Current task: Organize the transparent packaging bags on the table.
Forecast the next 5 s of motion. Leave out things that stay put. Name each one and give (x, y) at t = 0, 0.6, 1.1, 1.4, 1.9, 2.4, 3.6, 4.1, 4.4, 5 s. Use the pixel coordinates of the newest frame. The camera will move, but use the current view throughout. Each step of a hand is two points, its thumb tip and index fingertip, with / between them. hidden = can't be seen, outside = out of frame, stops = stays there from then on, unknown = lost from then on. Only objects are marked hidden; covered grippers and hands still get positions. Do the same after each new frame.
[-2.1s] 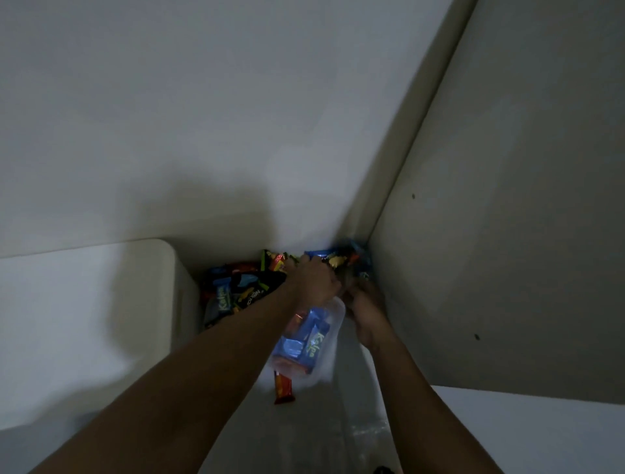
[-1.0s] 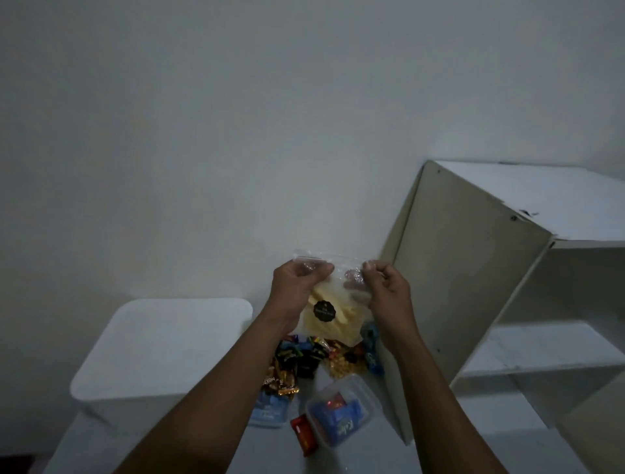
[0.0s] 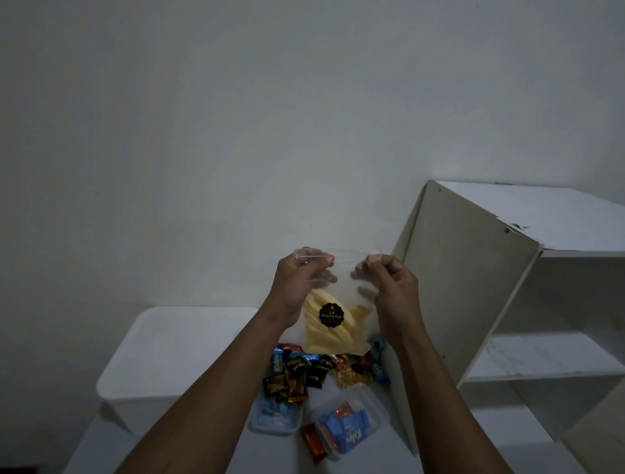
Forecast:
clear bag of pale yellow snack sticks: (337, 304) (332, 299) (326, 296) (329, 299) (336, 305) (329, 298) (334, 305) (335, 308) (335, 307) (330, 305)
left hand: (332, 260)/(330, 258) (309, 247)/(310, 253) (314, 249)/(317, 257) (324, 255)/(326, 259) (336, 261)/(340, 261) (311, 246)/(317, 248) (332, 256)/(335, 261) (341, 260)/(342, 264) (340, 260)/(338, 261) (337, 260)/(334, 260)
right hand: (367, 258)/(363, 263) (356, 251)/(353, 254) (341, 258)/(339, 258) (338, 262)/(339, 259) (347, 264)/(343, 262) (347, 259)/(343, 258) (349, 263)/(348, 264) (349, 263)/(344, 263) (352, 259)/(347, 262) (358, 260)/(350, 265)

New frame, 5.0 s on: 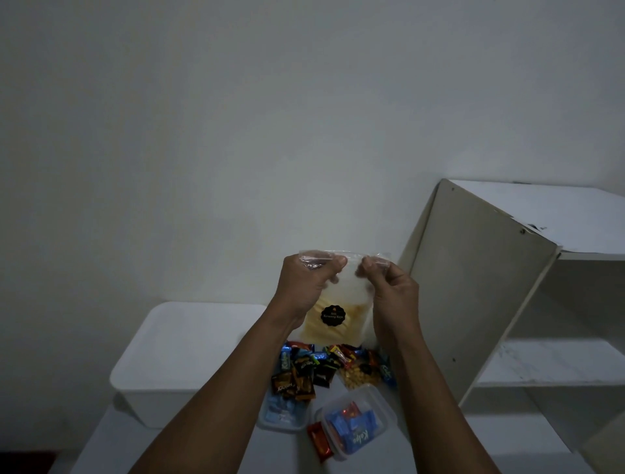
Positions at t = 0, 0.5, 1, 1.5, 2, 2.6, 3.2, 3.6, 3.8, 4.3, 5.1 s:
clear bag of pale yellow snack sticks: (338, 304) (341, 301) (343, 305) (344, 306) (343, 303) (342, 314) (326, 323) (321, 326) (322, 326) (337, 327) (333, 328)
left hand: (346, 259)/(343, 259) (345, 255)/(342, 257) (346, 258)/(345, 263) (343, 257)/(343, 258) (331, 247)/(332, 254) (341, 263)/(345, 265) (307, 265)/(315, 269) (315, 272)/(315, 278) (320, 282)/(321, 283) (333, 301)/(335, 300) (334, 315)/(332, 299)
right hand: (367, 260)/(359, 264) (384, 253)/(373, 255) (367, 254)/(358, 265) (360, 260)/(357, 262) (364, 262)/(360, 263) (353, 269)/(353, 267) (362, 277)/(351, 273) (338, 300)/(332, 292) (344, 291)/(333, 296) (343, 289)/(334, 296) (342, 316)/(334, 316)

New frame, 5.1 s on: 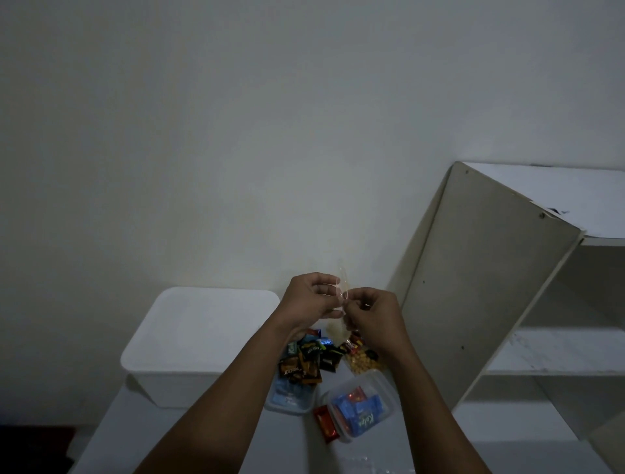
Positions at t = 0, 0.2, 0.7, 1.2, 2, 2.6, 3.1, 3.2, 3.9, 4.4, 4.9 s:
clear bag of pale yellow snack sticks: (340, 315) (333, 313) (334, 310) (333, 329) outside outside outside stops
left hand: (341, 302)/(338, 286) (336, 301)/(334, 282) (336, 290)/(332, 274) (315, 296)/(302, 292) outside outside outside/(259, 447) (287, 448)/(272, 422) (355, 363)/(349, 357) (362, 359)/(359, 356) (357, 359)/(356, 359)
right hand: (348, 303)/(340, 302) (346, 308)/(339, 302) (336, 314)/(341, 301) (357, 342)/(354, 333) outside outside outside/(306, 473) (311, 450)/(316, 445) (388, 364)/(387, 372) (379, 353)/(377, 350) (381, 350)/(389, 351)

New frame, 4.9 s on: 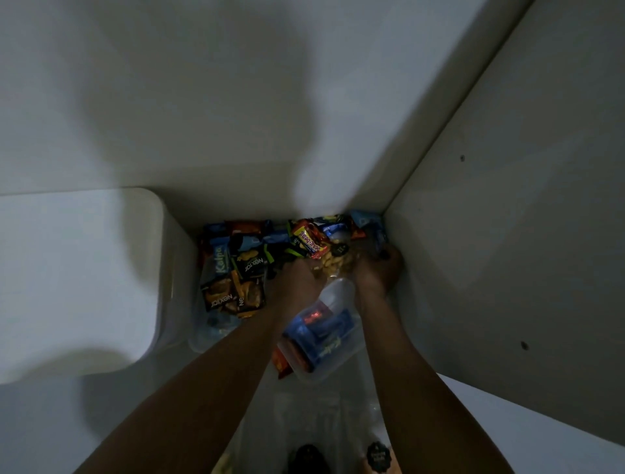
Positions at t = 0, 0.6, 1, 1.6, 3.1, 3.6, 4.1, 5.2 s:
clear bag of golden snack nuggets: (337, 257) (340, 253) (349, 236) (257, 357) hidden hidden hidden hidden
left hand: (323, 270)/(323, 266) (334, 271)/(335, 264) (352, 238)/(327, 200) (247, 310)/(253, 292) unknown
right hand: (361, 251)/(373, 246) (376, 249)/(377, 235) (385, 230)/(374, 217) (325, 284)/(302, 302) unknown

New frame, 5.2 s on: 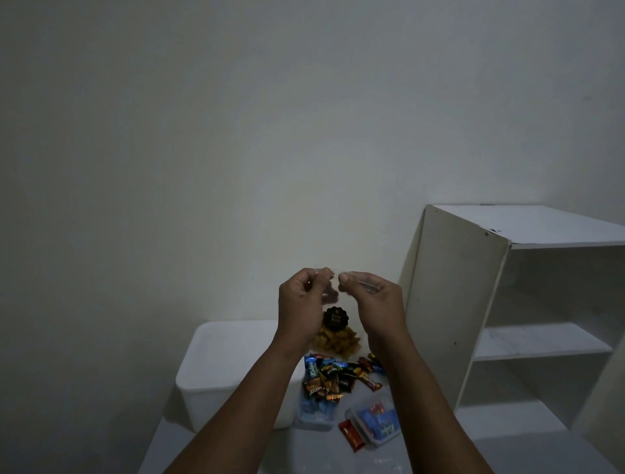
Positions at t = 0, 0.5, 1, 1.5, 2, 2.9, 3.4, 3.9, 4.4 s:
clear bag of golden snack nuggets: (336, 319) (316, 320) (328, 332) (339, 352) (338, 343) (331, 335) (339, 344) (337, 362) (347, 436)
left hand: (326, 270)/(335, 276) (309, 266)/(315, 274) (325, 284)/(326, 292) (342, 317)/(340, 302) (346, 326)/(343, 319) (334, 314)/(333, 308) (337, 311)/(341, 309) (336, 342)/(341, 334) (339, 428)/(329, 411)
right hand: (342, 274)/(339, 274) (354, 282)/(343, 283) (340, 308)/(333, 300) (347, 303)/(344, 309) (354, 309)/(353, 300) (341, 331)/(344, 307) (347, 319)/(338, 321) (365, 310)/(354, 315) (358, 438)/(359, 437)

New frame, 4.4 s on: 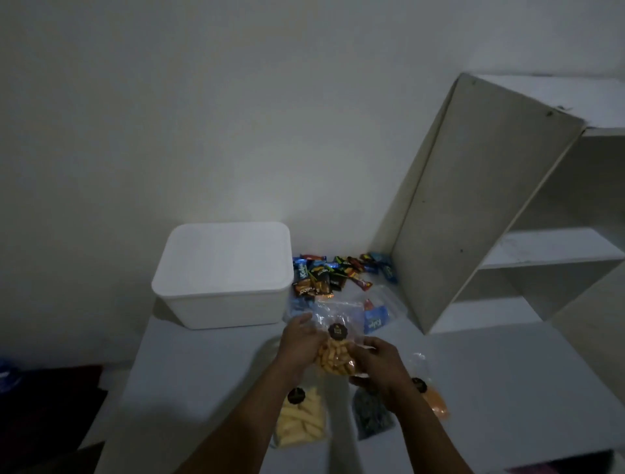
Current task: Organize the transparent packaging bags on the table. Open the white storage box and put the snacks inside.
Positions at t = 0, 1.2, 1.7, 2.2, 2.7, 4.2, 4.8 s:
clear bag of pale yellow snack sticks: (300, 409) (293, 393) (293, 403) stops
clear bag of golden snack nuggets: (337, 339) (330, 396) stops
left hand: (329, 335)/(319, 318) (318, 401)/(306, 377) (306, 364)/(287, 347) (233, 304)/(159, 304) (218, 293)/(142, 284) (197, 302)/(165, 283) (173, 280)/(152, 257)
right hand: (349, 345)/(349, 343) (333, 399)/(336, 394) (323, 364)/(326, 345) (247, 302)/(244, 280) (236, 295)/(236, 282) (162, 284)/(173, 271) (166, 277)/(172, 255)

